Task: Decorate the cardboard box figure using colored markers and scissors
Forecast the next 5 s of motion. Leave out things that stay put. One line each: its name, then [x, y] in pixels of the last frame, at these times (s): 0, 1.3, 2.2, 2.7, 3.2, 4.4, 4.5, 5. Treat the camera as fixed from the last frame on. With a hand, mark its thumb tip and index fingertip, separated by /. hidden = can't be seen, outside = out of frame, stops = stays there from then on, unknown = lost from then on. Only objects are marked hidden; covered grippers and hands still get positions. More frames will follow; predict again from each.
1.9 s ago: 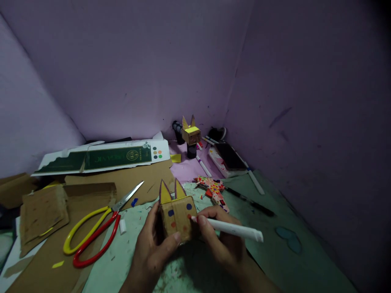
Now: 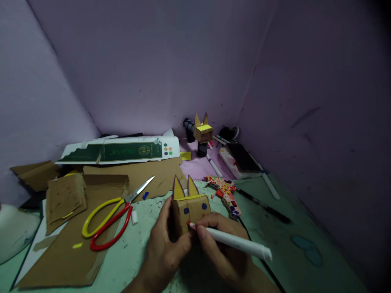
cardboard box cat figure with blue eyes: [191, 214] [188, 210] [175, 204] [170, 203] stops
white marker with red band: [232, 241] [276, 211] [284, 247] [231, 256] [233, 265] [208, 286] [205, 279] [226, 244]
short white marker cap: [134, 217] [134, 217] [134, 217] [134, 217] [134, 217] [134, 217] [139, 221] [163, 237]
left hand: [195, 226]/[175, 195] [185, 217]/[175, 192] [176, 209]/[164, 188] [168, 204]/[158, 188] [157, 212]/[139, 191] [127, 198]/[130, 204] [138, 209]/[137, 217] [161, 240]/[171, 244]
right hand: [198, 229]/[193, 233] [239, 192]/[234, 196] [263, 228]/[256, 214] [215, 248]/[214, 228] [221, 243]/[214, 239] [188, 278]/[183, 290] [180, 285]/[180, 274] [209, 230]/[204, 238]

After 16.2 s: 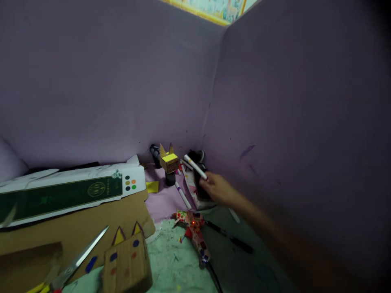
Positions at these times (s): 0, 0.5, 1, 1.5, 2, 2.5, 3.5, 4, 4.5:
cardboard box cat figure with blue eyes: [127, 264] [127, 264] [127, 264] [127, 264] [127, 264] [131, 265] [148, 283] [145, 288] [144, 286]
white dual-tip marker with red and yellow bands: [197, 168] outside [186, 289] outside [209, 292] [166, 286] [217, 284] outside outside
right hand: [199, 188]/[200, 191] outside outside outside [183, 280]/[177, 263] [142, 291]/[148, 259] [189, 286]/[179, 279] outside outside

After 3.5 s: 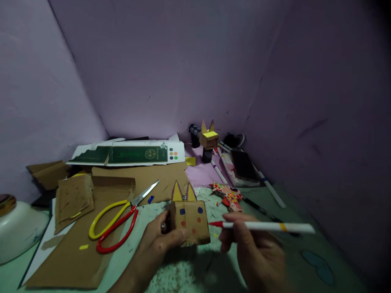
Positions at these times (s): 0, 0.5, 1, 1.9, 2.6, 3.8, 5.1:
cardboard box cat figure with blue eyes: [190, 221] [188, 223] [188, 222] [187, 222] [188, 221] [188, 220] [181, 211]
white dual-tip marker with red and yellow bands: [261, 226] [245, 253] [247, 257] [242, 261] [241, 254] [240, 249] [199, 269]
left hand: [188, 229]/[187, 210] [188, 230]/[183, 208] [188, 229]/[184, 209] [188, 229]/[184, 210] [189, 230]/[183, 209] [189, 228]/[184, 209] [179, 220]/[178, 228]
right hand: [234, 219]/[222, 218] [209, 235]/[207, 245] [208, 234]/[209, 247] [202, 238]/[204, 250] [203, 232]/[203, 243] [204, 232]/[206, 244] outside

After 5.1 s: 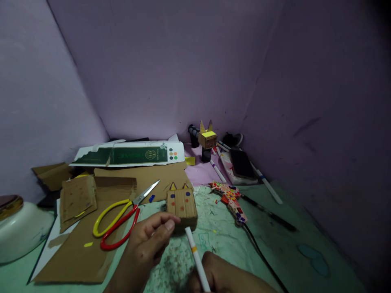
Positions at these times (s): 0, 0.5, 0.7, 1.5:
white dual-tip marker with red and yellow bands: [198, 261] [243, 230] [240, 233] [225, 241]
left hand: [178, 215]/[178, 224] [198, 269]/[204, 252] [202, 265]/[203, 234] [195, 264]/[195, 255]
right hand: outside [223, 231]/[219, 246] [214, 231]/[214, 246] [193, 252]/[199, 256]

